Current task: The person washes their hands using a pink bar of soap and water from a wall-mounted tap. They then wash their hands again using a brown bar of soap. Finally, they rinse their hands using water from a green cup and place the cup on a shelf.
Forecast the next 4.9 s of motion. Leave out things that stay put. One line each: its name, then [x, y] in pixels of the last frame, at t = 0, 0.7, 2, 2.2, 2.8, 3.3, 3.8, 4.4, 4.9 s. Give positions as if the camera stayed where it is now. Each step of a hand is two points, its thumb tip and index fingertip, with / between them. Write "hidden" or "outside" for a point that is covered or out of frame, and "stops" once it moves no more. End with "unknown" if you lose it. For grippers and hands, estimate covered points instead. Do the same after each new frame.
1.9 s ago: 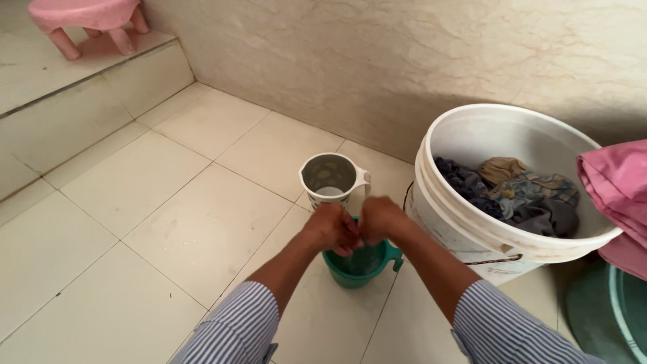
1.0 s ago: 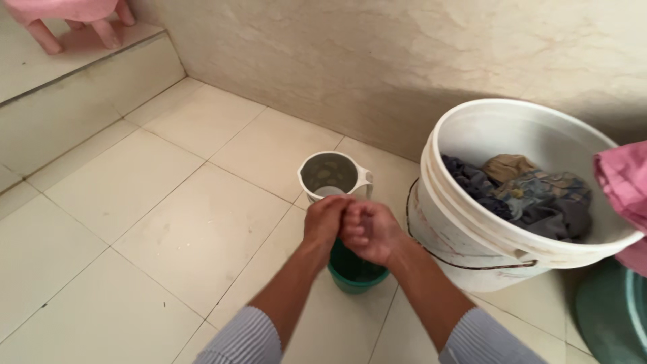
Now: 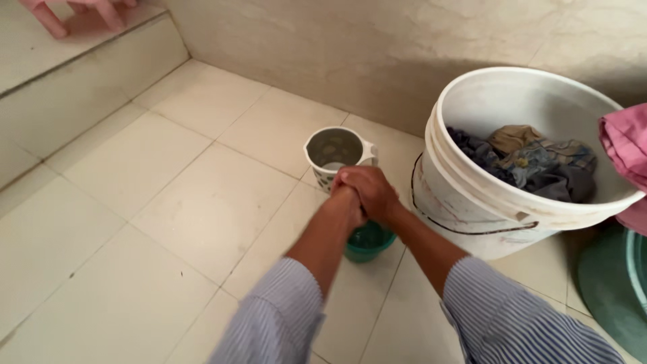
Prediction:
white mug with dark spots: [334, 157] [334, 157] [334, 157] [325, 147] [295, 81] outside outside outside outside
left hand: [372, 180]/[377, 178] [349, 188]/[352, 188] [324, 189]/[320, 160] [326, 183]/[323, 162] [310, 112]/[289, 98] outside outside outside outside
right hand: [349, 174]/[338, 188] [355, 177]/[353, 180] [346, 186]/[339, 159] [341, 177]/[339, 166] [322, 123]/[321, 94] [385, 5]/outside outside outside outside

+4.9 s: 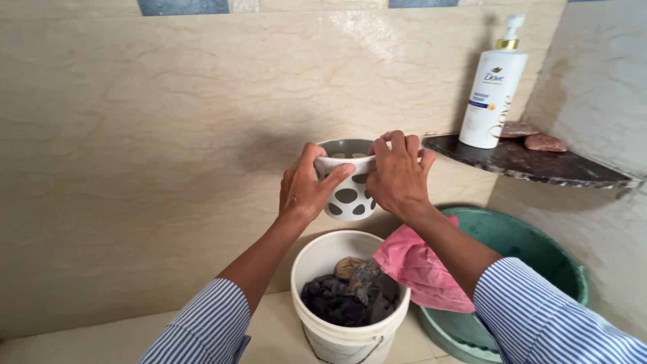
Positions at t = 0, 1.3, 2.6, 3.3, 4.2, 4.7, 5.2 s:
white mug with dark spots: [349, 179] [534, 155] [569, 137] [561, 128] [595, 124] stops
left hand: [354, 166]/[324, 158] [526, 140]/[497, 127] [573, 131]/[548, 118] [536, 152]/[527, 105] [497, 147]/[497, 139] [471, 157]/[465, 154] [504, 204]/[509, 162]
right hand: [379, 172]/[373, 152] [545, 135]/[540, 136] [575, 145]/[581, 124] [557, 148]/[569, 100] [516, 137]/[521, 135] [489, 162]/[492, 155] [532, 190]/[526, 159]

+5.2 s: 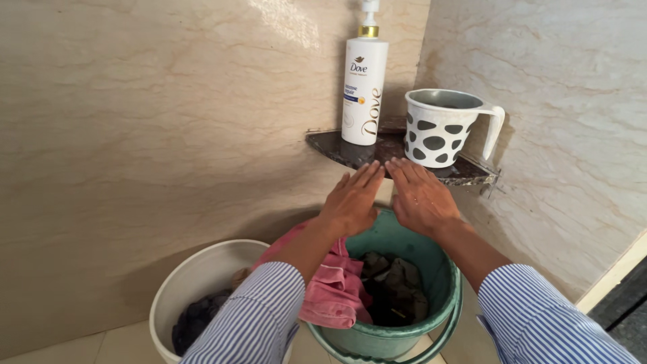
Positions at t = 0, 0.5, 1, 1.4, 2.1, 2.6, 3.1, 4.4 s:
left hand: [376, 211]/[379, 166] [379, 199]/[384, 163] [364, 183]/[370, 151] [394, 193]/[411, 165] [352, 189]/[353, 151] [374, 191]/[392, 159] [376, 197]/[387, 156] [324, 167]/[328, 132]
right hand: [398, 195]/[392, 162] [421, 192]/[416, 170] [438, 179]/[436, 173] [439, 180]/[436, 174] [454, 200]/[466, 163] [442, 201]/[436, 170] [416, 206]/[404, 161] [384, 175]/[400, 163]

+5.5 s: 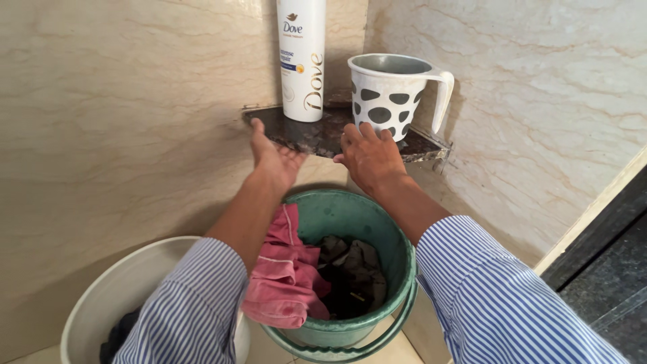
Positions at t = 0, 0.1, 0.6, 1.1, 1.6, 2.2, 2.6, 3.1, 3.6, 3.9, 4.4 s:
left hand: [254, 117]/[292, 129] [264, 123]/[307, 144] [237, 107]/[266, 113] [291, 135]/[312, 135] [307, 141]/[312, 149] [308, 141]/[315, 150] [308, 140]/[317, 151] [310, 142]/[318, 154] [309, 139]/[316, 152] [314, 138]/[321, 151] [307, 139]/[319, 160]
right hand: [336, 160]/[354, 144] [337, 161]/[354, 145] [339, 161]/[355, 146] [338, 164]/[353, 146] [391, 170]/[376, 149] [429, 153]/[427, 167] [429, 145]/[405, 149] [391, 150]/[360, 159] [416, 142]/[415, 160] [389, 143]/[379, 154] [369, 145]/[340, 166]

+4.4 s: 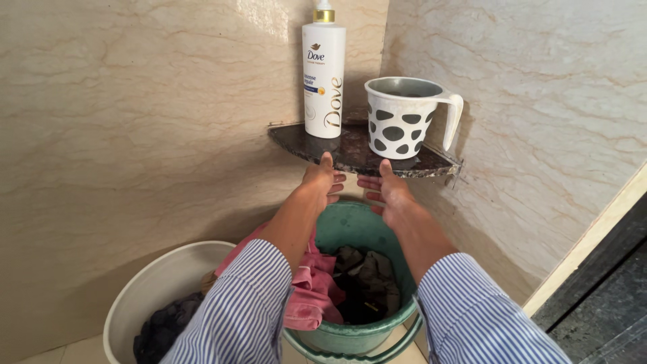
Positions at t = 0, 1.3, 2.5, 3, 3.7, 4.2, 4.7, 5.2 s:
left hand: [327, 154]/[338, 173] [348, 160]/[354, 178] [316, 149]/[325, 164] [376, 161]/[380, 184] [402, 165]/[399, 191] [442, 166]/[420, 189] [452, 174]/[421, 197] [384, 181]/[365, 198]
right hand: [386, 161]/[359, 180] [384, 158]/[405, 178] [376, 162]/[377, 181] [388, 159]/[393, 178] [457, 161]/[429, 191] [467, 161]/[440, 188] [461, 164]/[437, 193] [399, 206]/[402, 211]

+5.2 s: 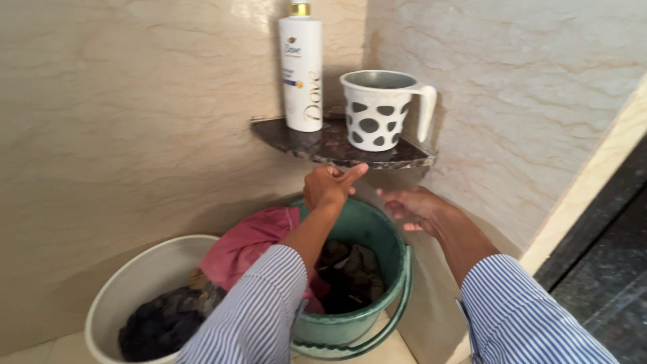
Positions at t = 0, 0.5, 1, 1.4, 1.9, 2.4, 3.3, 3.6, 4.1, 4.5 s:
green plastic mug: hidden hidden outside outside outside outside outside outside [75, 251] [96, 258]
left hand: [365, 168]/[348, 186] [265, 192]/[261, 201] [151, 269]/[153, 268] [85, 353]/outside outside outside outside [22, 307]/[29, 295] [145, 254]/[147, 256] [168, 269]/[169, 268]
right hand: [381, 192]/[385, 199] [298, 204]/[298, 210] [172, 266]/[177, 270] [95, 344]/[103, 350] outside outside [77, 291]/[75, 282] [117, 254]/[118, 243] [179, 246]/[176, 246] [197, 258]/[201, 256]

